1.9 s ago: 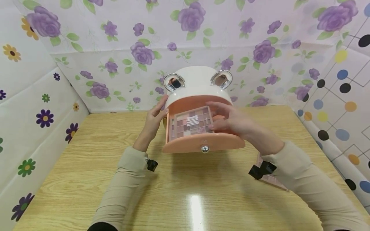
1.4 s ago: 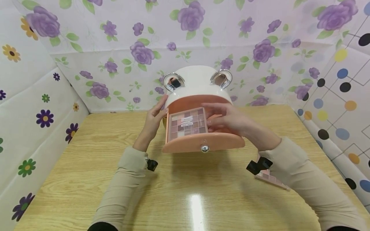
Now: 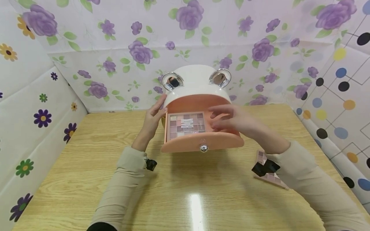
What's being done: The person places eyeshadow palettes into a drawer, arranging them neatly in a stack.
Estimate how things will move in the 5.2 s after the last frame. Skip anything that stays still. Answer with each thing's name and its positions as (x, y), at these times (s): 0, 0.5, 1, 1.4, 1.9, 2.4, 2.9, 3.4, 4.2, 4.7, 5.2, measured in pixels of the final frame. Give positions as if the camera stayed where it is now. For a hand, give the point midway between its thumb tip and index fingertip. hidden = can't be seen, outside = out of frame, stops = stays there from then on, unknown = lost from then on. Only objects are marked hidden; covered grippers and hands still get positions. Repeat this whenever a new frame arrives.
right hand: (207, 118) (225, 118) (240, 120) (248, 127) (256, 135) (264, 144) (272, 156) (278, 164) (278, 166) (278, 163) (280, 157)

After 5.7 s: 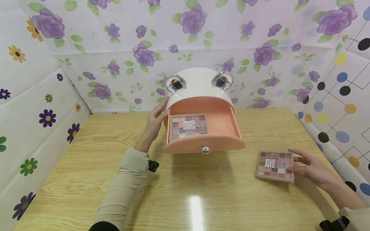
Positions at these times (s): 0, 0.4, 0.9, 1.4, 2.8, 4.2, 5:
pink eyeshadow palette: (275, 166) (277, 162) (281, 156) (285, 148) (276, 123) (243, 117) (221, 118)
right hand: (283, 157) (286, 154) (291, 148) (296, 140) (288, 115) (253, 108) (229, 107)

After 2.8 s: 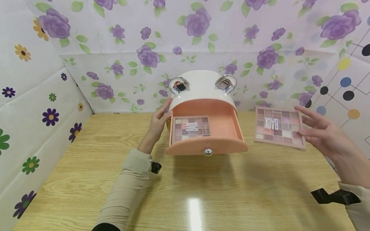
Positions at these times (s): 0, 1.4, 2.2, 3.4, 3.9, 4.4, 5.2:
pink eyeshadow palette: (280, 127) (246, 120) (224, 120) (195, 124) (192, 126) stops
right hand: (291, 119) (256, 111) (232, 110) (206, 115) (203, 118) (203, 118) (214, 116)

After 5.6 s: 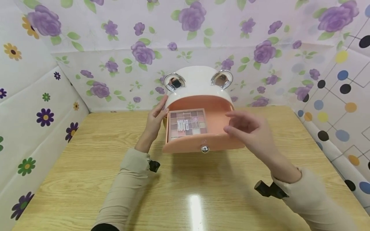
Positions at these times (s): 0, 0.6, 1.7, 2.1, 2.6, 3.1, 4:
pink eyeshadow palette: (187, 124) (187, 124) (187, 124) (187, 118) (187, 112) (186, 106) hidden
pink drawer with silver knob: (203, 132) (203, 132) (203, 131) (203, 127) (202, 122) (200, 116) (199, 110)
right hand: (221, 122) (213, 145) (201, 149) (201, 142) (199, 134) (197, 126) (197, 114)

